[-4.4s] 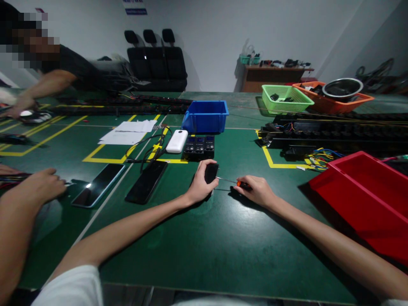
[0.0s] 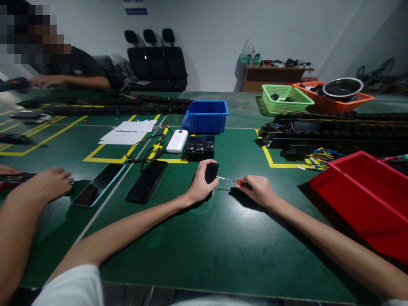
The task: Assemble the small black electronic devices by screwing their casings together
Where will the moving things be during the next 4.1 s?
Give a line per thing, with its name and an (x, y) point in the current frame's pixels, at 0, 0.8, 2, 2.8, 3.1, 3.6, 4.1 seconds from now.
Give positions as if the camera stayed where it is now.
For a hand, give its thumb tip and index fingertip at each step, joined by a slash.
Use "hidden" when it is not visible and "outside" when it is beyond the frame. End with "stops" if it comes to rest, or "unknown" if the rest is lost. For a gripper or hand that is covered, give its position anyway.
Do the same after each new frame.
small black electronic device: (212, 173) (212, 173) (209, 174) (213, 176) (212, 178) (213, 178) (224, 174)
left hand: (217, 179)/(216, 163) (218, 180)/(217, 164) (216, 173)/(212, 161) (215, 170)/(213, 160) (214, 168)/(215, 162) (212, 163)/(220, 160) (223, 177)/(218, 169)
right hand: (237, 187)/(241, 186) (238, 185)/(241, 185) (241, 181)/(242, 179) (240, 183)/(241, 180) (239, 184)/(240, 179) (240, 181)/(246, 185) (241, 184)/(240, 169)

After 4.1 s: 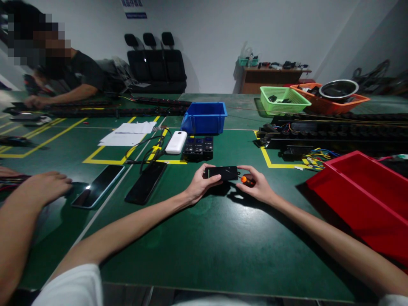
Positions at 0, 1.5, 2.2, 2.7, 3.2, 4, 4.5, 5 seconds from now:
small black electronic device: (221, 173) (208, 176) stops
left hand: (221, 177)/(216, 169) (219, 176)/(212, 161) (219, 177)/(212, 162) (218, 177)/(211, 161) (218, 178)/(212, 163) (217, 179)/(216, 166) stops
right hand: (238, 183)/(237, 169) (239, 181)/(234, 174) (239, 181)/(234, 174) (239, 181)/(234, 175) (240, 181)/(234, 176) (238, 180)/(235, 181) (240, 182)/(235, 178) (241, 174)/(239, 171)

